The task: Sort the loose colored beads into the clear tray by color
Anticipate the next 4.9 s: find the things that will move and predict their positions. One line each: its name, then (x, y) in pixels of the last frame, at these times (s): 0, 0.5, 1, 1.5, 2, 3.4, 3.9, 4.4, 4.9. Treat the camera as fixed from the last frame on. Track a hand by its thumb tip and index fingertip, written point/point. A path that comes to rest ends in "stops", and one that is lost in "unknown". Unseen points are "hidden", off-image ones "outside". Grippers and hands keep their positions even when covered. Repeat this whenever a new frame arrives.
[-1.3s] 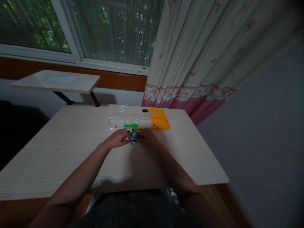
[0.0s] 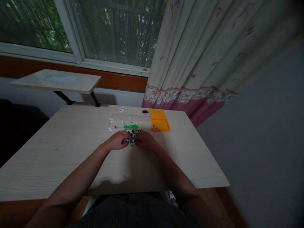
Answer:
dark brown bead: hidden hidden hidden (132, 134) (118, 121) (117, 124) stops
blue bead: hidden hidden hidden hidden hidden hidden hidden (139, 131) (158, 126)
left hand: (128, 142)/(131, 142) (132, 144)/(132, 141) (134, 139)/(133, 137) (133, 138)/(133, 137) (116, 123)/(116, 124) (131, 141)/(130, 140) (132, 137)/(129, 138) (130, 133)/(131, 135) (127, 131)/(128, 131)
right hand: (136, 142)/(135, 142) (136, 141)/(135, 141) (135, 135)/(135, 135) (134, 134)/(135, 134) (133, 142)/(130, 140) (134, 141)/(132, 140) (133, 139)/(131, 137) (138, 134)/(137, 133) (160, 124)/(160, 124)

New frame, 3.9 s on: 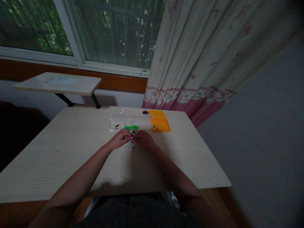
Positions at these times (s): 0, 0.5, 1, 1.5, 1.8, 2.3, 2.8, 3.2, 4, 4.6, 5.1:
dark brown bead: hidden hidden hidden hidden hidden hidden hidden hidden (131, 135) (116, 124) (115, 124)
blue bead: hidden (139, 132) (158, 126) stops
left hand: (133, 138)/(130, 139) (131, 134)/(132, 136) (128, 132)/(129, 132) (129, 137)/(131, 137) (130, 142)/(131, 140) (131, 143)/(131, 141) (130, 142)/(131, 142) (131, 141)/(132, 139) (132, 138)/(132, 137) (116, 124)/(116, 124) (114, 124)/(113, 121)
right hand: (134, 140)/(132, 138) (139, 134)/(138, 134) (160, 124)/(160, 124) (153, 125)/(152, 125) (139, 136)/(138, 136) (135, 144)/(134, 142) (135, 141)/(134, 142) (135, 140)/(134, 140) (137, 138)/(136, 138) stops

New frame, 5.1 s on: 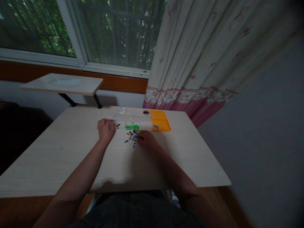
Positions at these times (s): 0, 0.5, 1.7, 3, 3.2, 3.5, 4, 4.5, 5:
left hand: (115, 123)/(114, 121) (133, 141)/(134, 137) (132, 139)/(132, 138) (130, 133)/(130, 135) (131, 133)/(131, 134) stops

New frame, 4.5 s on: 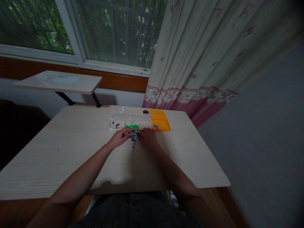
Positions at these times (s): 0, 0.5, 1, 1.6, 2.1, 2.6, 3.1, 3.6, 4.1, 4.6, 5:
blue bead: hidden hidden hidden hidden (143, 131) (157, 127) (156, 127) (156, 127) hidden hidden hidden
right hand: (140, 137)/(140, 136) (139, 137)/(138, 137) (139, 138)/(138, 138) (139, 137)/(139, 137) (142, 133)/(142, 133) (158, 125)/(157, 126) (154, 124)/(152, 123) (133, 137)/(132, 135) stops

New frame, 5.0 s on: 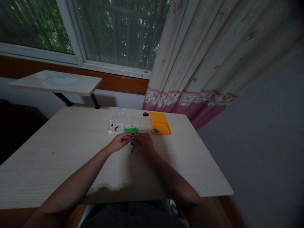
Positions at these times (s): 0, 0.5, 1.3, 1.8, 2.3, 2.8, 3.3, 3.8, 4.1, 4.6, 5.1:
blue bead: (133, 137) (157, 130) hidden hidden hidden hidden hidden hidden hidden hidden hidden
blue bead: hidden hidden hidden hidden hidden hidden hidden hidden (134, 137) (159, 129) (157, 129)
right hand: (133, 140)/(133, 139) (159, 128)/(158, 129) (153, 129)/(151, 128) (150, 129)/(148, 129) (149, 130)/(148, 130) (141, 135)/(139, 133) (134, 139)/(131, 135) (133, 140)/(130, 138) (134, 139)/(132, 138) (158, 127)/(158, 128) (157, 127)/(155, 129)

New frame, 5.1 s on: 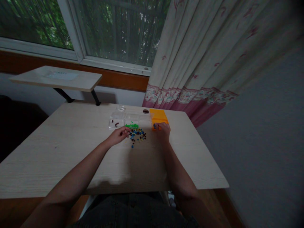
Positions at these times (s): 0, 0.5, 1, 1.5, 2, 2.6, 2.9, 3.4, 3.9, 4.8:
blue bead: hidden hidden hidden hidden hidden hidden (135, 133) (147, 129) (157, 126) hidden
left hand: (130, 134)/(131, 132) (131, 140)/(131, 138) (131, 138)/(132, 138) (132, 138)/(131, 138) (131, 132)/(130, 134) (132, 133)/(131, 135) (131, 132)/(131, 135) (131, 130)/(130, 134) (131, 132)/(130, 134) (132, 137)/(132, 137)
right hand: (156, 124)/(155, 125) (145, 128)/(144, 129) (143, 129)/(143, 130) (142, 130)/(141, 131) (135, 135)/(134, 133) stops

